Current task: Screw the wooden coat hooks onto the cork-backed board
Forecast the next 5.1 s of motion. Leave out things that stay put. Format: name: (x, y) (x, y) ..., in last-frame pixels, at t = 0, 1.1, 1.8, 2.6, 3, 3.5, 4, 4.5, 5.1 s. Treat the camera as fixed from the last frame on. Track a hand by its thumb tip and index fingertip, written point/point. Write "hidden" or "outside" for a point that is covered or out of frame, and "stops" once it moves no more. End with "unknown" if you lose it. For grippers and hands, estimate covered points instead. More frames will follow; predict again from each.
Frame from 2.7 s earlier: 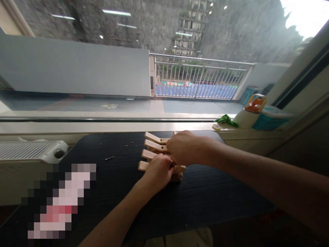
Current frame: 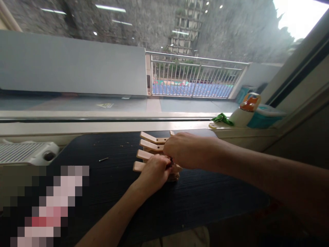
right hand: (177, 158)/(178, 164) (178, 157)/(175, 157) (179, 155)/(176, 157) (178, 158)/(178, 160) (174, 157)/(176, 158) (176, 158)/(173, 156) (172, 155)/(175, 158) stops

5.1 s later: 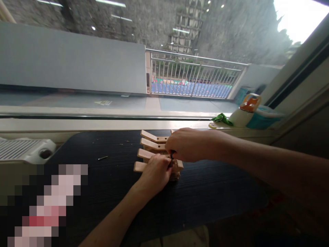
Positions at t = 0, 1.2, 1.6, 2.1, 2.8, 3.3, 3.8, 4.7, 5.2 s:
right hand: (177, 155)/(178, 159) (181, 157)/(178, 157) (177, 156)/(178, 156) (177, 156)/(176, 160) (178, 155)/(179, 156) (179, 155)/(178, 159) (178, 157)/(177, 155) (178, 156)/(179, 160) (175, 155)/(175, 151)

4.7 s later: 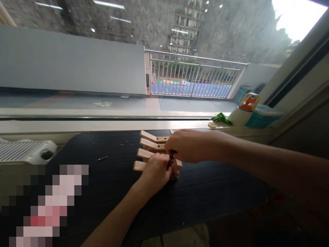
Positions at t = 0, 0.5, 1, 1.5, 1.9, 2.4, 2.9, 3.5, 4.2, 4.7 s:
right hand: (177, 155)/(178, 159) (173, 155)/(173, 150) (179, 154)/(183, 156) (175, 159)/(176, 157) (181, 156)/(177, 158) (173, 157)/(174, 156) (175, 161)/(176, 163) (174, 162)/(175, 164) stops

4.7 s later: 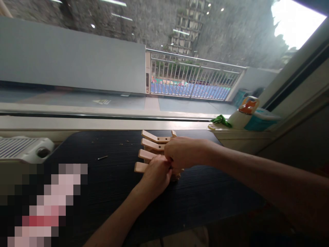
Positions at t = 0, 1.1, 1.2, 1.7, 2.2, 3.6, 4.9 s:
red and black screwdriver: (171, 160) (173, 161) (173, 162) (175, 160) (172, 159) (176, 155) (175, 157)
right hand: (176, 165)/(177, 166) (175, 168)/(174, 163) (173, 167)/(171, 162) (177, 168)/(175, 162) (177, 164)/(174, 159) (182, 151)/(180, 156) (181, 154)/(179, 158)

